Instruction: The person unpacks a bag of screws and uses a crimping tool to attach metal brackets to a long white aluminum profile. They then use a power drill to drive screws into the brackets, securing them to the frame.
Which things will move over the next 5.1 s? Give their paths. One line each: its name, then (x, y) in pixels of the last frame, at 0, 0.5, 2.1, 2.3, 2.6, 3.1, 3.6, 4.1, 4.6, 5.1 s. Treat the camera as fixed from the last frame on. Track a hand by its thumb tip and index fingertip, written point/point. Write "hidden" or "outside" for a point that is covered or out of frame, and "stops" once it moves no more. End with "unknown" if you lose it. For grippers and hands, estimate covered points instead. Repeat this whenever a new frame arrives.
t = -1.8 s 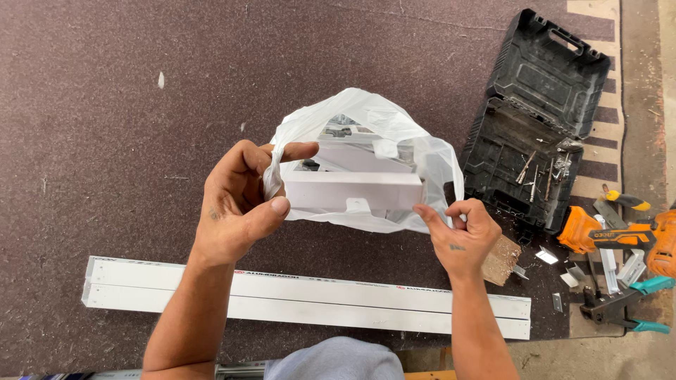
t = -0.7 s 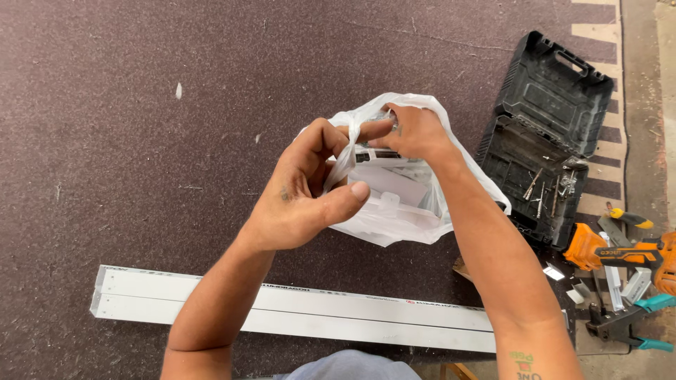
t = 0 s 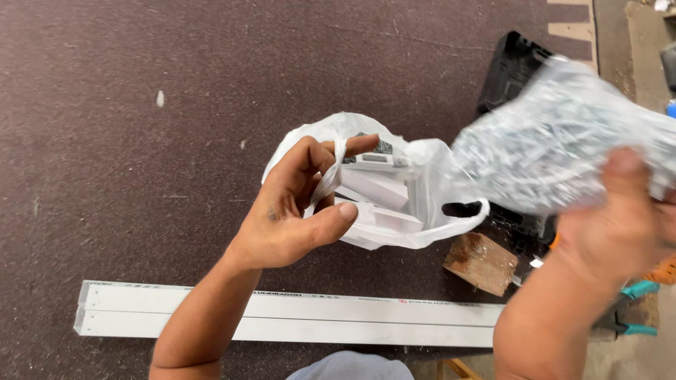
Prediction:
white plastic shopping bag: (370, 185) (354, 176) (319, 94) (352, 113) (384, 209) stops
clear bag of rivets: (565, 148) (407, 257) (396, 223) (396, 223) (396, 223) (348, 250) (352, 274) (427, 274) (435, 267) (437, 258)
wooden block: (481, 264) (481, 264) (481, 264) (481, 264) (481, 264) (472, 273) (458, 257) stops
left hand: (352, 208)/(330, 185) (404, 191)/(392, 161) (206, 55)/(201, 17) (199, 120)/(135, 113) (422, 249)/(405, 222) (346, 260)/(352, 256) (343, 279)/(358, 278) (440, 266)/(439, 249) (455, 268)/(451, 254) (440, 288)/(431, 282)
right hand: (607, 153)/(632, 151) (419, 241)/(438, 229) (434, 283)/(445, 271) (451, 290)/(464, 279) (445, 283)/(486, 258) (427, 279)/(461, 243) (443, 282)/(465, 246) (477, 281)/(478, 280) (491, 269)/(483, 270) (471, 257)/(466, 260)

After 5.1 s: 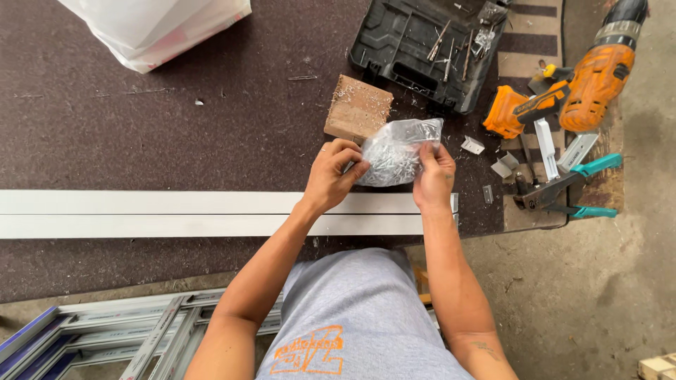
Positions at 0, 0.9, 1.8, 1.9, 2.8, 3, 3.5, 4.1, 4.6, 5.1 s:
clear bag of rivets: (397, 153) (280, 130) (281, 141) (282, 147) (283, 139) (289, 144) (288, 147) (287, 151) (293, 145) (279, 148)
left hand: (368, 167)/(360, 162) (252, 113)/(258, 114) (276, 95)/(275, 87) (279, 99)/(283, 99) (275, 105)/(281, 105) (280, 113)/(283, 113) (287, 120)/(288, 119) (290, 122)/(291, 129) (278, 117)/(284, 129) (246, 123)/(263, 131)
right hand: (426, 144)/(420, 147) (297, 141)/(296, 123) (295, 104)/(296, 98) (292, 101)/(291, 100) (290, 109)/(295, 109) (285, 117)/(293, 117) (291, 118)/(295, 121) (292, 133)/(297, 124) (288, 123)/(293, 122) (255, 104)/(256, 102)

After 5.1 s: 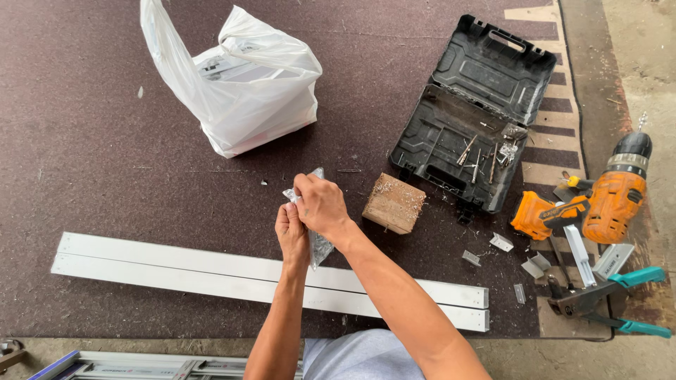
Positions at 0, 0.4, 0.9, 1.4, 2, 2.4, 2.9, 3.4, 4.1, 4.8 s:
clear bag of rivets: (315, 227) (315, 221) (316, 219) (312, 201) (323, 191) (326, 186) (343, 177) (334, 184) (339, 185) (325, 186)
hand riveter with teal handles: (600, 300) (600, 300) (600, 300) (600, 300) (600, 300) (600, 300) (600, 300) (600, 300) (592, 312) (628, 353)
left hand: (292, 205)/(304, 212) (282, 201)/(289, 210) (295, 214)/(303, 206) (309, 215)/(295, 208) (313, 215)/(307, 195) (318, 209)/(318, 203) (342, 214)/(332, 214) (334, 201)/(329, 194) (338, 198)/(336, 192) (409, 262)/(409, 247)
right hand: (302, 191)/(303, 190) (322, 196)/(321, 176) (321, 214)/(310, 207) (327, 184)/(315, 187) (315, 183)/(319, 168) (319, 188)/(321, 178) (347, 176)/(341, 172) (512, 313)/(514, 307) (594, 339)/(610, 334) outside/(651, 368)

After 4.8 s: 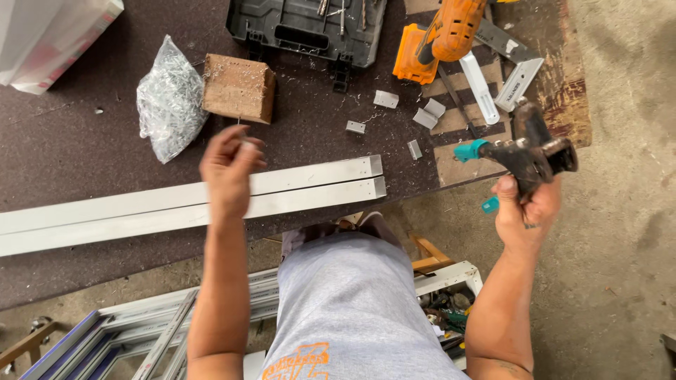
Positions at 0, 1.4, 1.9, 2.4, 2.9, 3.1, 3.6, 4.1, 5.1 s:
hand riveter with teal handles: (520, 160) (475, 154) (476, 154) (588, 183) (621, 216) (587, 232) (520, 209) (493, 205) (488, 202)
small silver rivet: (247, 140) (450, 102) (428, 101) (380, 142) (387, 165) hidden hidden hidden hidden
left hand: (248, 143)/(243, 127) (434, 96)/(445, 83) (417, 77)/(426, 67) (374, 134)/(378, 130) (388, 167)/(392, 160) (415, 176)/(421, 173) (458, 202)/(463, 195) (442, 186)/(453, 178) (474, 156)/(475, 150)
right hand: (503, 178)/(520, 163) (465, 180)/(477, 168) (472, 176)/(478, 161) (618, 206)/(598, 177) (627, 242)/(644, 225) (594, 249)/(598, 234) (536, 239)/(532, 194) (487, 203)/(490, 188) (534, 227)/(508, 182)

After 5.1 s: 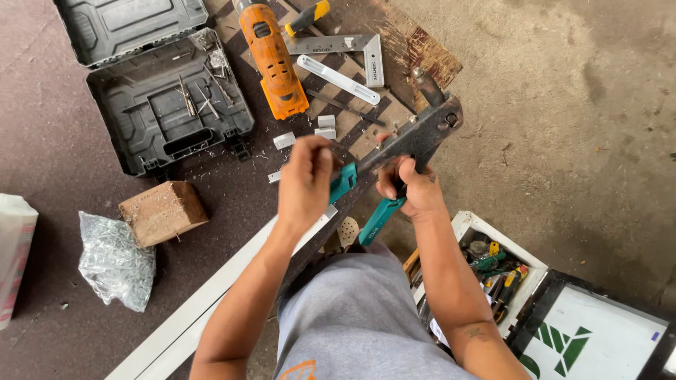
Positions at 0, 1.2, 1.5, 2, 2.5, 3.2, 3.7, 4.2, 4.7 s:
hand riveter with teal handles: (396, 156) (389, 180) (385, 179) (384, 189) (351, 195) (384, 167) (370, 176) (373, 179) (376, 203)
small silver rivet: hidden (384, 117) (376, 122) (368, 135) (383, 124) (400, 112) (361, 99) (361, 101) (347, 150)
left hand: (329, 149)/(328, 144) (378, 110)/(378, 108) (370, 114)/(374, 112) (360, 127)/(360, 131) (382, 128)/(381, 127) (362, 204)/(336, 202) (346, 219)/(332, 210) (364, 267)/(316, 199) (249, 204)/(246, 187)
right hand: (414, 162)/(382, 139) (381, 191)/(372, 170) (374, 201)/(365, 179) (375, 220)/(361, 175) (342, 224)/(334, 215) (385, 199)/(355, 159) (410, 214)/(349, 164) (367, 202)/(353, 164) (369, 227)/(365, 195)

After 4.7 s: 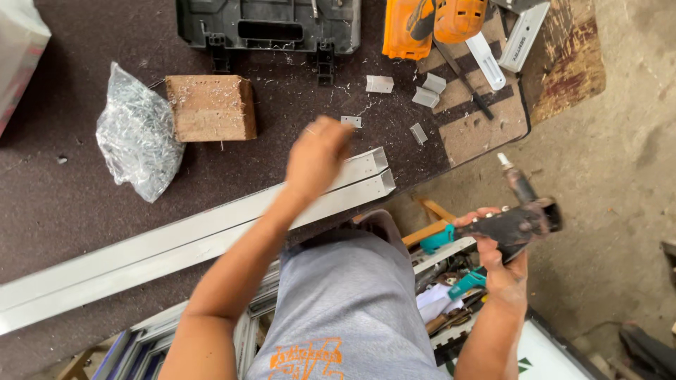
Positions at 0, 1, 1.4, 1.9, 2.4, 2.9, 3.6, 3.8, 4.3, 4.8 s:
hand riveter with teal handles: (502, 232) (421, 259) (399, 268) (388, 267) (376, 235) (384, 231) (392, 217) (387, 215) (383, 222) (381, 248)
small silver rivet: (503, 159) (406, 200) (397, 211) (390, 210) (373, 181) (377, 175) hidden hidden hidden hidden
small drilled metal angle bracket: (351, 121) (392, 152) (388, 160) (382, 163) (383, 163) hidden hidden hidden hidden hidden
left hand: (347, 147)/(354, 128) (392, 148)/(390, 144) (393, 152)/(390, 151) (380, 159)/(390, 162) (377, 157)/(390, 161) (365, 161)/(389, 156) (362, 164)/(383, 166) stops
right hand: (489, 256)/(483, 210) (401, 279)/(414, 255) (374, 277)/(403, 257) (365, 273)/(394, 257) (355, 245)/(385, 230) (364, 233)/(385, 227) (376, 218)/(383, 232) (366, 215)/(382, 227) (356, 242)/(390, 221) (351, 292)/(378, 265)

